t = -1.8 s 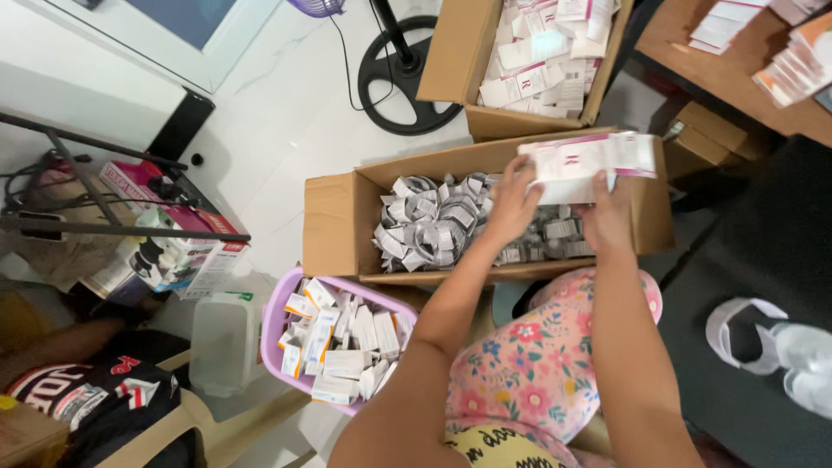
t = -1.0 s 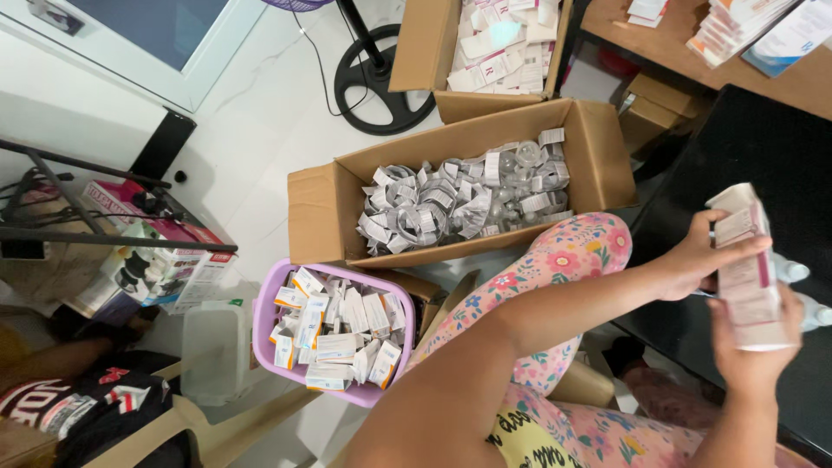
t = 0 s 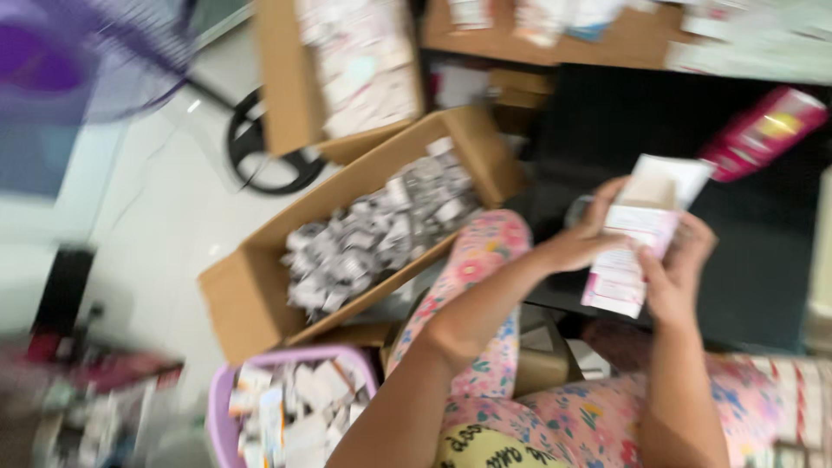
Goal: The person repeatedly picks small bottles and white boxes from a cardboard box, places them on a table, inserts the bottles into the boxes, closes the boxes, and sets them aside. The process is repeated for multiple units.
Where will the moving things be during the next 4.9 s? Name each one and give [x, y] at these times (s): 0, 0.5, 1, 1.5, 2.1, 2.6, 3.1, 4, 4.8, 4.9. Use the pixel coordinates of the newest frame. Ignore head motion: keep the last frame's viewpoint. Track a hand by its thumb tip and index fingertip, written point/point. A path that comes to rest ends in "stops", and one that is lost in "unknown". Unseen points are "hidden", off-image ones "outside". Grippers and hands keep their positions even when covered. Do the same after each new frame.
white and pink carton: [637, 237] [641, 270] [620, 291] [608, 291] [602, 199] [592, 172] [596, 131] [596, 141] stops
small clear bottle: [644, 215] [644, 215] [644, 215] [644, 215] [644, 215] [644, 215] [644, 215] [646, 216] [648, 249] [650, 250]
curled paper label: [587, 234] [587, 234] [587, 234] [587, 234] [587, 234] [587, 234] [604, 246] [625, 274] [668, 234] [661, 228]
left hand: [633, 240]/[624, 176] [638, 275]/[656, 230] [627, 291]/[642, 236] [622, 264]/[626, 216] [609, 235]/[589, 175] [593, 201]/[581, 164] [599, 164]/[574, 113] [657, 223]/[657, 202] [627, 267]/[652, 229] [626, 268]/[652, 232]
right hand: [644, 249]/[683, 218] [663, 263]/[682, 241] [673, 267]/[672, 263] [658, 273]/[659, 246] [664, 249]/[636, 237] [617, 262]/[625, 248] [635, 262]/[632, 257] [643, 267]/[652, 268] [674, 252]/[684, 238] [674, 251]/[683, 238]

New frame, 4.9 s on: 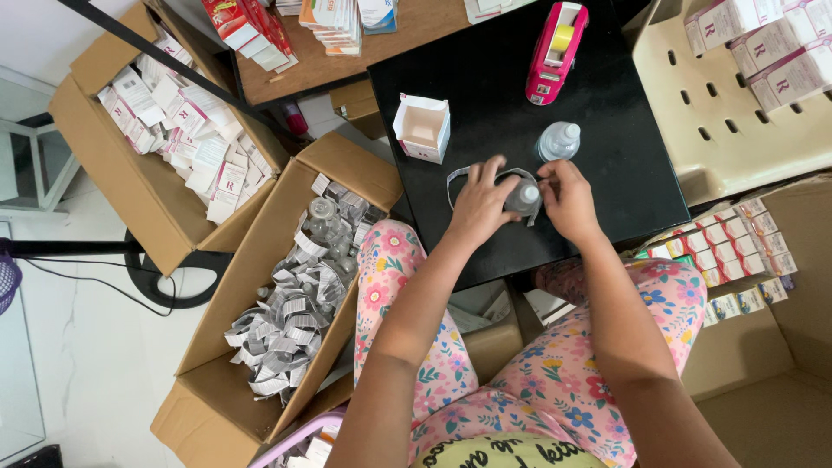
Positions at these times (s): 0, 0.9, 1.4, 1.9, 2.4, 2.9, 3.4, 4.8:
white and pink carton: [422, 127] [422, 127] [426, 128] [472, 149] [514, 181] [502, 201] [505, 208] [523, 205]
small clear bottle: [523, 198] [528, 189] [533, 187] [536, 200] [561, 191] [524, 221] [520, 220] [526, 208]
curled paper label: [523, 173] [518, 206] [521, 195] [513, 209] [533, 181] hidden hidden hidden
left hand: [515, 222]/[515, 181] [525, 221]/[507, 179] [451, 160]/[416, 137] [468, 178]/[454, 141] [502, 214]/[511, 162] [490, 225]/[518, 176] [490, 234]/[517, 181] [510, 233]/[525, 176]
right hand: [544, 187]/[543, 173] [525, 212]/[548, 166] [526, 206]/[549, 162] [523, 227]/[527, 178] [552, 202]/[573, 164] [537, 223]/[517, 191] [526, 240]/[517, 196] [531, 222]/[533, 202]

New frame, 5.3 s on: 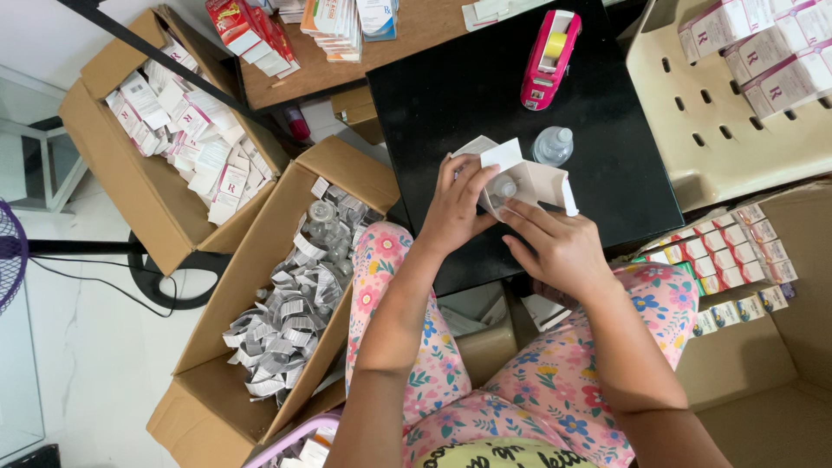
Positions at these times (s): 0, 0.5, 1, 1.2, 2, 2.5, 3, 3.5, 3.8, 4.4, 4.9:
white and pink carton: [510, 186] [514, 190] [508, 188] [512, 191] [509, 183] [512, 187] [510, 185] [512, 188] [513, 187] [541, 201] [540, 200]
small clear bottle: [503, 190] [509, 194] [504, 194] [503, 193] [500, 187] [506, 192] [503, 190] [507, 195] [511, 186] [531, 205] [530, 205]
left hand: [499, 214]/[496, 166] [500, 214]/[504, 176] [501, 214]/[498, 176] [501, 217]/[506, 187] [502, 211]/[489, 166] [503, 217]/[500, 172] [500, 212]/[498, 169] [501, 219]/[502, 173] [515, 220]/[495, 162] [526, 238]/[522, 189] [522, 236]/[514, 196]
right hand: [509, 235]/[505, 214] [502, 251]/[501, 207] [503, 252]/[504, 212] [509, 258]/[515, 204] [505, 229]/[501, 210] [506, 238]/[502, 209] [516, 231]/[501, 203] [517, 234]/[504, 205] [517, 238]/[522, 210] [582, 187]/[579, 179] [581, 186]/[578, 176]

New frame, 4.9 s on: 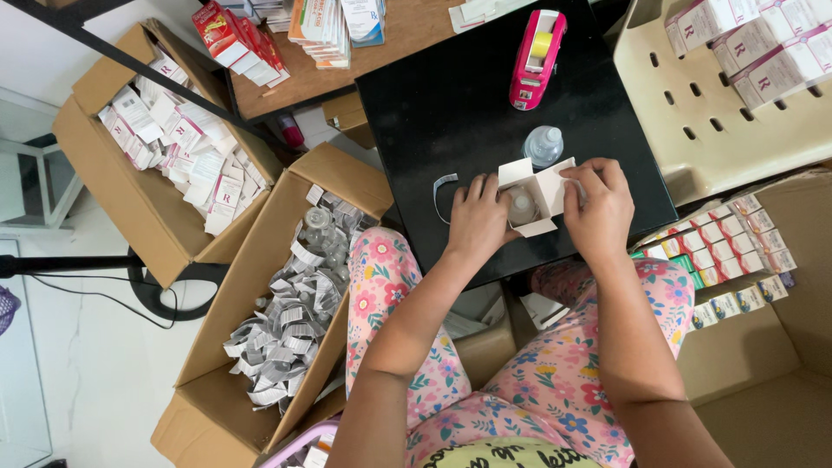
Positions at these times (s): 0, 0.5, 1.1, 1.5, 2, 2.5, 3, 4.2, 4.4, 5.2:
white and pink carton: [530, 199] [539, 200] [519, 201] [516, 199] [519, 201] [516, 200] [518, 197] [531, 206] [543, 200] [782, 75]
left hand: [515, 235]/[505, 196] [537, 228]/[523, 178] [530, 227]/[505, 178] [531, 225]/[502, 180] [531, 227]/[504, 185] [534, 225]/[500, 185] [539, 226]/[505, 187] [542, 230]/[513, 190] [566, 227]/[529, 182] [541, 177]/[508, 145]
right hand: [570, 183]/[567, 174] [566, 180]/[578, 155] [506, 222]/[514, 199] [525, 240]/[509, 200] [526, 230]/[520, 204] [524, 233]/[522, 202] [543, 211]/[524, 197] [534, 241]/[529, 212] [569, 228]/[583, 195] [706, 97]/[776, 59]

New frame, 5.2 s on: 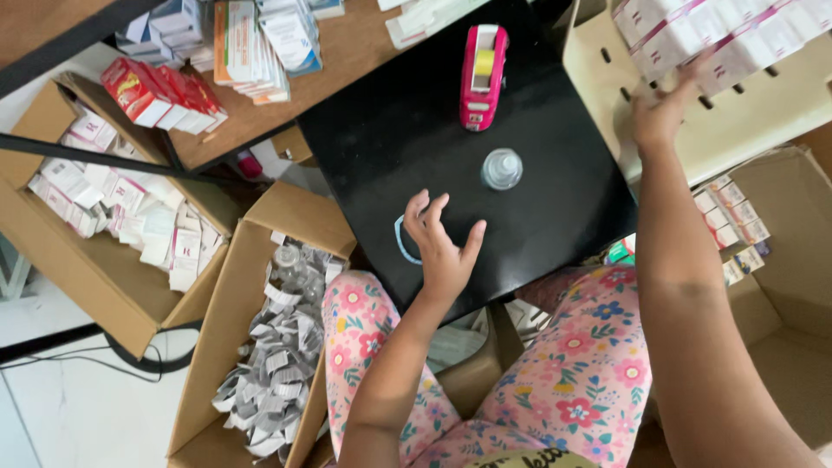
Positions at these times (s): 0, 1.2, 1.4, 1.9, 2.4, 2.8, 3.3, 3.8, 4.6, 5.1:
small clear bottle: [502, 169] [441, 262] [438, 248] [433, 237] [432, 239] [434, 235] [440, 227] [421, 211] [404, 211] [404, 211]
curled paper label: [399, 234] [417, 219] [421, 215] [441, 209] [437, 218] [432, 247] hidden hidden [398, 219] [398, 219]
left hand: [482, 223]/[442, 196] [406, 233]/[404, 223] [413, 235]/[408, 222] [437, 258]/[423, 209] [430, 251]/[423, 215] [433, 246]/[425, 212] [436, 237]/[426, 209] [430, 230]/[393, 199] [214, 251]/[198, 254] [207, 273]/[173, 279]
right hand: [644, 99]/[704, 59] [459, 273]/[444, 246] [444, 262]/[456, 235] [440, 257]/[449, 233] [435, 261]/[438, 229] [436, 257]/[441, 223] [426, 252]/[440, 215] [419, 225]/[435, 194] [251, 298]/[262, 268] [233, 328]/[229, 309]

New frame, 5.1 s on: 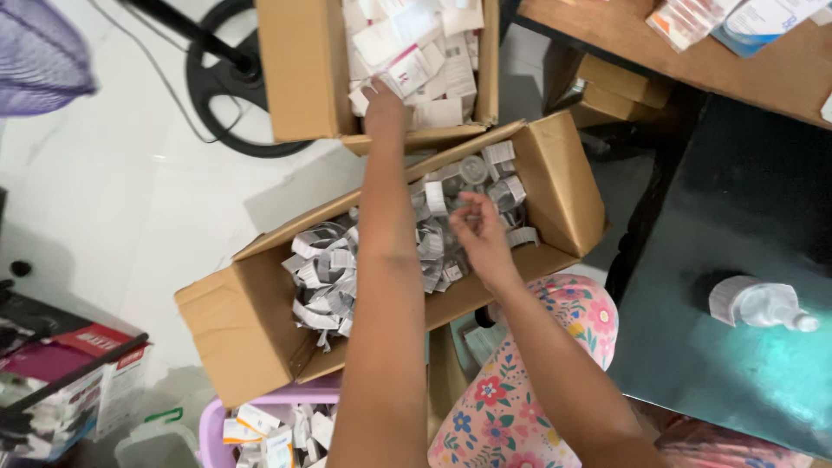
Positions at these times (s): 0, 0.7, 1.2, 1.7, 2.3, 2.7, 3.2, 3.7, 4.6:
white and pink carton: hidden [382, 86] [426, 107] [666, 361] outside outside [829, 456] [816, 436] [760, 411]
left hand: [412, 111]/[376, 83] [400, 107]/[377, 94] [418, 172]/[419, 162] [655, 465]/[688, 462] outside [757, 461]/outside outside outside [720, 437]/[754, 357]
right hand: [451, 222]/[460, 197] [455, 227]/[462, 208] [471, 220]/[506, 184] [626, 338]/[687, 335] outside outside outside outside [743, 433]/outside

